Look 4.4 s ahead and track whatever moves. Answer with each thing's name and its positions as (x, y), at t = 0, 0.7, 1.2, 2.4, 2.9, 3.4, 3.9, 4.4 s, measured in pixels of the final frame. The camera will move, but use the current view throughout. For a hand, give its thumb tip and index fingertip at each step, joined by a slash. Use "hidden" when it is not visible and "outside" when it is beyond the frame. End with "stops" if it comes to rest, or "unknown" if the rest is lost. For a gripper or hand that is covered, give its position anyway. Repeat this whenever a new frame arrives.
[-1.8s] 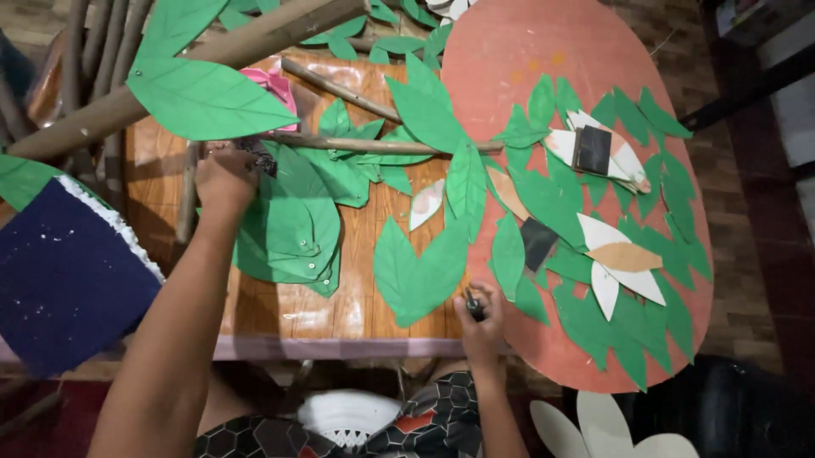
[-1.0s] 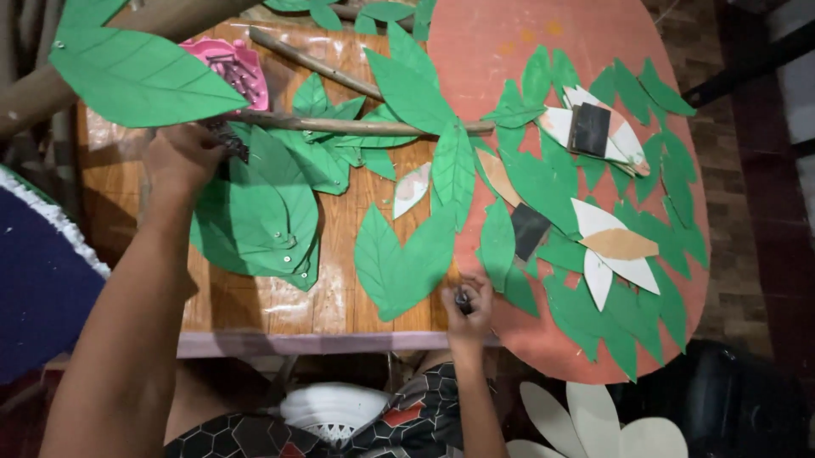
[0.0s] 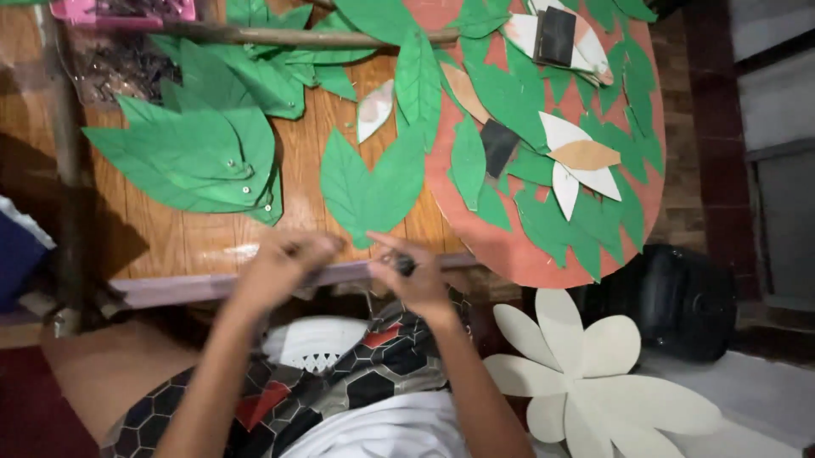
black-handled screwdriver: (404, 265) (437, 249) (442, 242) (428, 194) stops
left hand: (343, 246)/(345, 242) (360, 241)/(361, 222) (371, 253)/(376, 216) (330, 263)/(346, 225) stops
right hand: (365, 267)/(368, 235) (404, 247)/(407, 245) (409, 240)/(410, 240) (402, 201)/(406, 205) stops

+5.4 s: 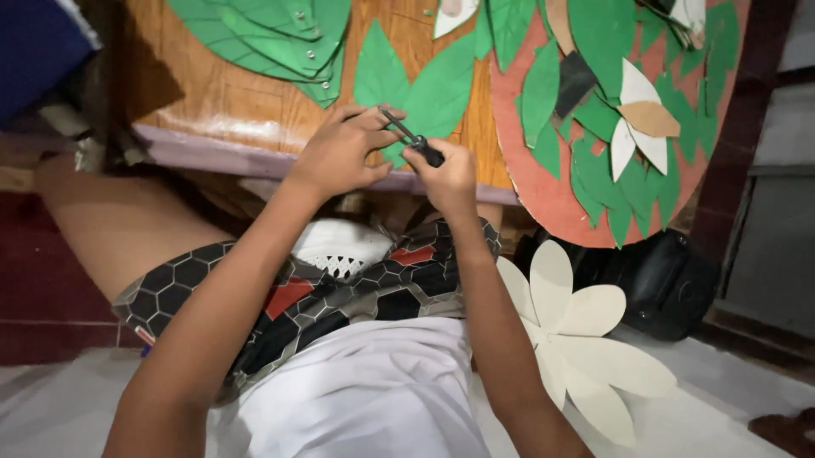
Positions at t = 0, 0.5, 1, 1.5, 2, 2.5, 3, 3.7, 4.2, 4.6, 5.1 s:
black-handled screwdriver: (419, 142) (396, 149) (383, 169) (408, 158) (449, 152) (452, 151) (454, 149) (441, 153) (440, 152) (437, 152) (418, 156)
small metal screw: hidden hidden hidden hidden (394, 146) (402, 153) (402, 153) (404, 158) stops
right hand: (401, 151)/(414, 160) (407, 159)/(405, 148) (395, 153)/(399, 152) (396, 166)/(412, 138) (450, 164)/(461, 152) (450, 157)/(467, 149) (454, 157)/(472, 149) (445, 163)/(461, 153) (452, 161)/(461, 153) (451, 161)/(458, 151) (464, 149)/(452, 153)

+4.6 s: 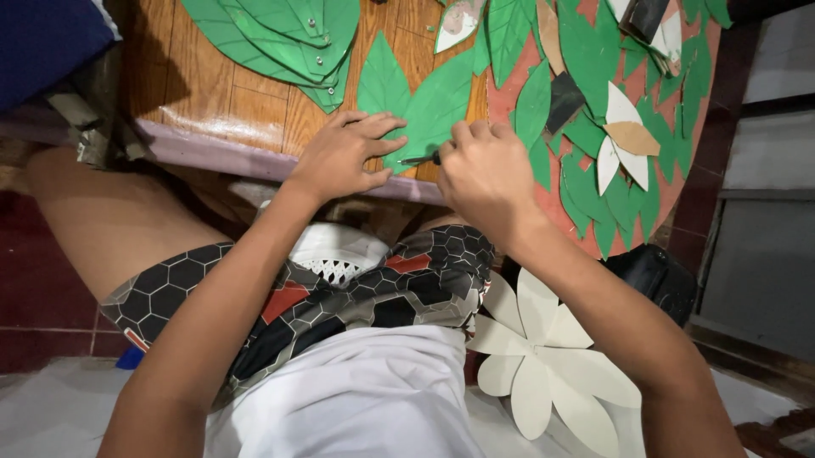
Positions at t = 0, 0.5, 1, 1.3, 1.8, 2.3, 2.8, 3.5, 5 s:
black-handled screwdriver: (436, 156) (419, 159) (413, 154) (410, 153) hidden hidden hidden hidden (419, 158)
left hand: (392, 171)/(407, 142) (391, 175)/(409, 141) (389, 177)/(399, 155) stops
right hand: (449, 166)/(455, 157) (464, 153)/(452, 156) (460, 159)/(442, 152) (417, 175)/(428, 150) (409, 183)/(415, 144) (435, 178)/(429, 158) (423, 184)/(440, 168) (424, 181)/(432, 156) (420, 186)/(435, 149)

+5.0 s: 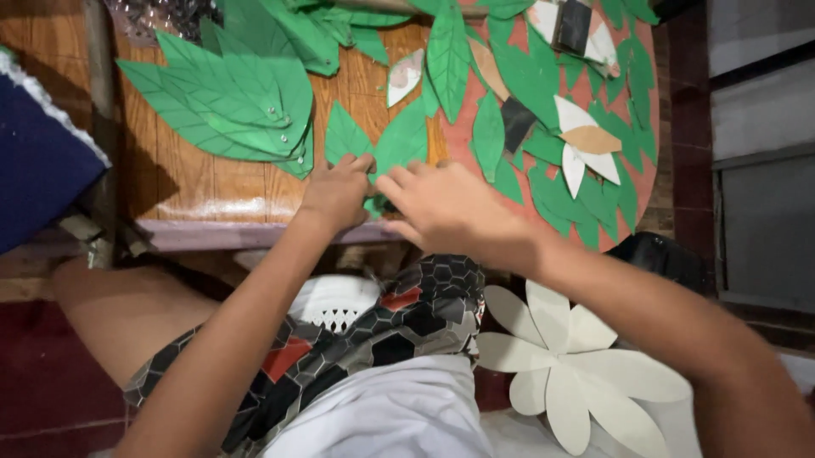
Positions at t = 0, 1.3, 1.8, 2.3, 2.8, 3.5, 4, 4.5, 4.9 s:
black-handled screwdriver: (381, 204) hidden hidden (391, 203) (386, 206) (389, 203) (473, 199) (447, 182) hidden
left hand: (363, 217)/(372, 200) (363, 221)/(372, 202) (363, 210)/(369, 199) (361, 215)/(366, 200) (357, 209)/(372, 186) (362, 211)/(371, 201) (364, 227)/(377, 188) (374, 211)/(374, 194) (372, 199)/(373, 188)
right hand: (387, 228)/(394, 192) (401, 215)/(391, 204) (396, 223)/(388, 205) (389, 218)/(410, 199) (390, 217)/(392, 182) (396, 220)/(403, 202) (482, 206)/(490, 203) (433, 205)/(455, 179) (391, 182)/(385, 172)

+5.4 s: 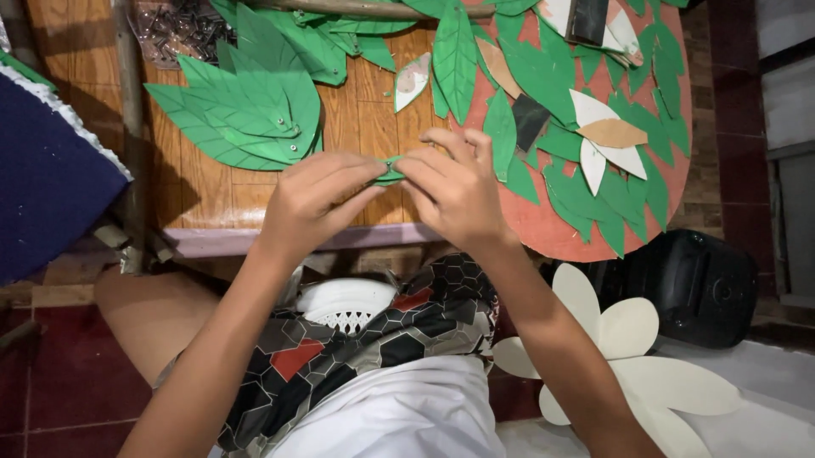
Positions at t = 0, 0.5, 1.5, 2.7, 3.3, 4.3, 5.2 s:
black-handled screwdriver: hidden hidden (439, 161) (443, 176) (447, 142) (443, 197) (419, 190)
V-shaped pair of green leaves: (390, 173) (395, 185) (394, 208) (372, 152) (375, 157) (393, 148) (387, 147)
small metal screw: (388, 164) hidden hidden (390, 199) (392, 196) stops
left hand: (383, 182)/(385, 172) (392, 198)/(393, 191) (397, 214)/(398, 208) (381, 211)/(394, 208) (356, 195)/(324, 156) (387, 205)/(389, 176) (386, 205)/(394, 176)
right hand: (395, 174)/(396, 168) (397, 193)/(397, 180) (397, 202)/(399, 208) (428, 199)/(430, 171) (419, 165)/(443, 127) (459, 210)/(459, 194) (431, 199)/(446, 191)

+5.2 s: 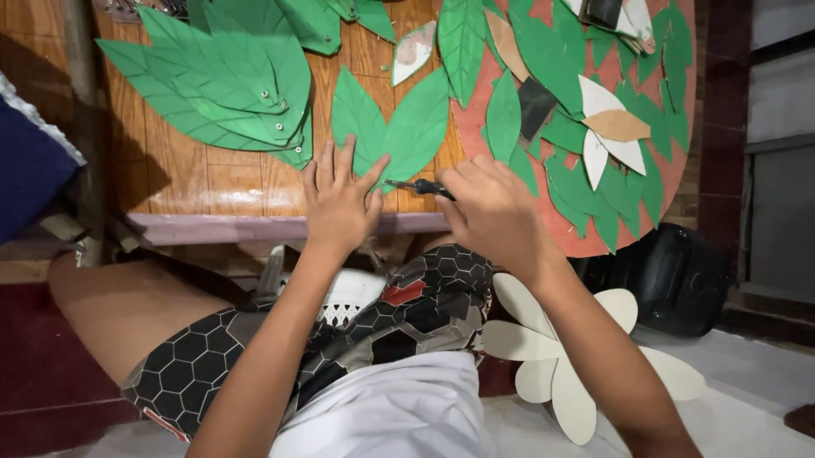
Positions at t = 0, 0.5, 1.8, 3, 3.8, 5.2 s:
black-handled screwdriver: (422, 187) (401, 184) (378, 176) (385, 185) (386, 188) hidden
right hand: (434, 196)/(449, 187) (426, 182)/(412, 179) (381, 192)/(380, 156) (367, 198)/(400, 167) (397, 203)/(393, 174) (404, 199)/(391, 189)

